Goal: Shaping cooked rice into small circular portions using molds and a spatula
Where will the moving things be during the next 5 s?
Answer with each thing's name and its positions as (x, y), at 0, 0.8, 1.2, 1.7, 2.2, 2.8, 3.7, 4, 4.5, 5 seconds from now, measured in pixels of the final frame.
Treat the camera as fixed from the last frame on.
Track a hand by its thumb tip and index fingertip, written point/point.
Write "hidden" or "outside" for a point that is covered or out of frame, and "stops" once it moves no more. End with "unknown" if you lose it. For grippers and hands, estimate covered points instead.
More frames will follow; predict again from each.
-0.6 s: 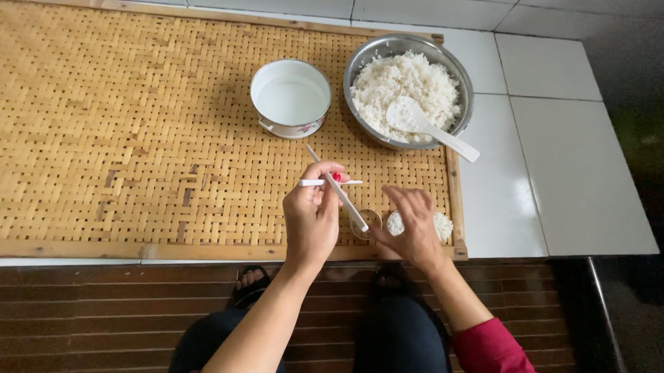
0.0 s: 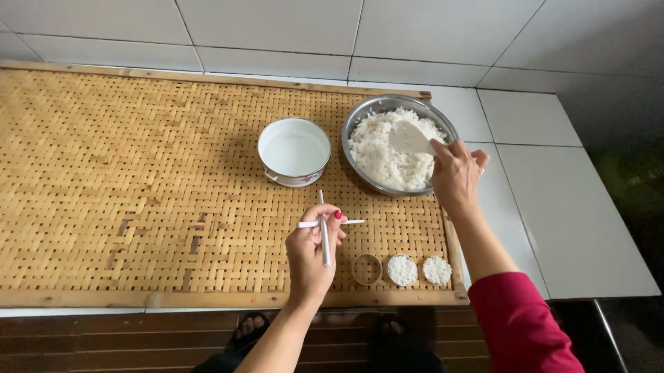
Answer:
white plastic rice spatula: (425, 145) (403, 161) (394, 156) (393, 155) (399, 160) (397, 159) (396, 252) (390, 259) (393, 254) (394, 250)
pair of white chopsticks: (325, 225) (326, 220) (328, 219) (328, 219) (328, 221) (327, 221) (329, 237) (337, 246) (351, 250) (349, 254)
left hand: (337, 215)/(341, 213) (339, 211)/(342, 209) (342, 210)/(345, 206) (341, 210)/(344, 204) (339, 212)/(343, 203) (337, 212)/(342, 201) (337, 221)/(340, 215) (346, 231)/(350, 227) (363, 245)/(371, 239) (356, 251)/(367, 246)
right hand: (439, 155)/(430, 144) (410, 168)/(403, 158) (403, 164)/(395, 151) (405, 163)/(397, 150) (411, 171)/(407, 159) (409, 171)/(406, 160) (417, 264)/(408, 249) (410, 268)/(402, 255) stops

